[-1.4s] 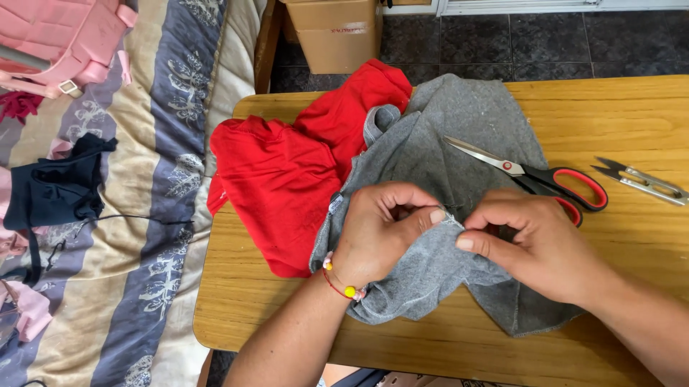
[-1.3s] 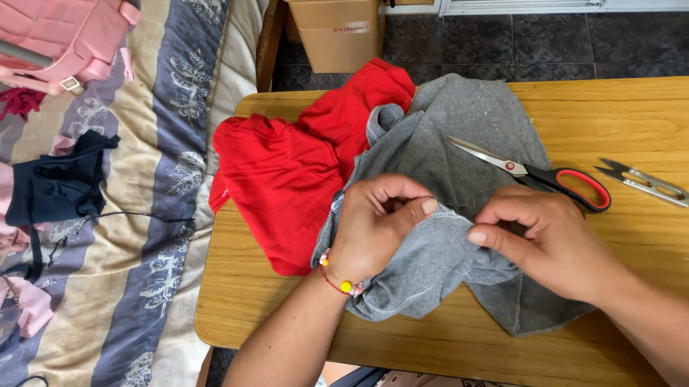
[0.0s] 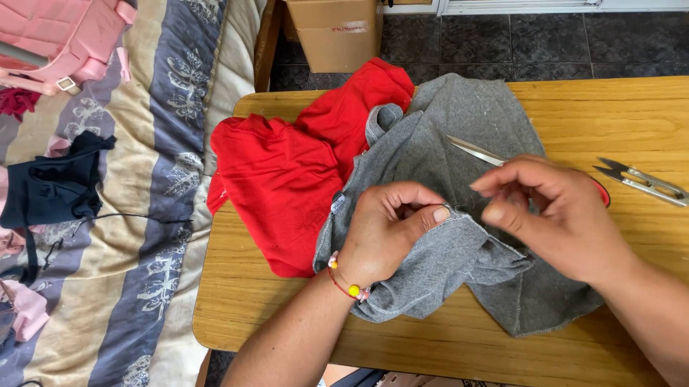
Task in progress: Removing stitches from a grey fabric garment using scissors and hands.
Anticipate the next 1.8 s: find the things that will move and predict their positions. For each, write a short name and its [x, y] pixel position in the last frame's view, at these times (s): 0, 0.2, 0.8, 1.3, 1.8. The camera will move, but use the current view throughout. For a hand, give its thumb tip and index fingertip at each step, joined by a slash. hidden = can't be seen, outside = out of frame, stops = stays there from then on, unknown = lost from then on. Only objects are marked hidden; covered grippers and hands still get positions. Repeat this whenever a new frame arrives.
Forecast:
grey fabric garment: [450, 197] [450, 194] [448, 194] [448, 199] [468, 208]
left hand: [448, 211]/[446, 215] [451, 211]/[448, 214] [451, 216]/[451, 218] [413, 186]/[412, 192] [431, 196]/[435, 202]
right hand: [485, 211]/[477, 190] [460, 218]/[462, 208] [478, 220]/[479, 224] [534, 255]/[532, 269] [671, 295]/[660, 299]

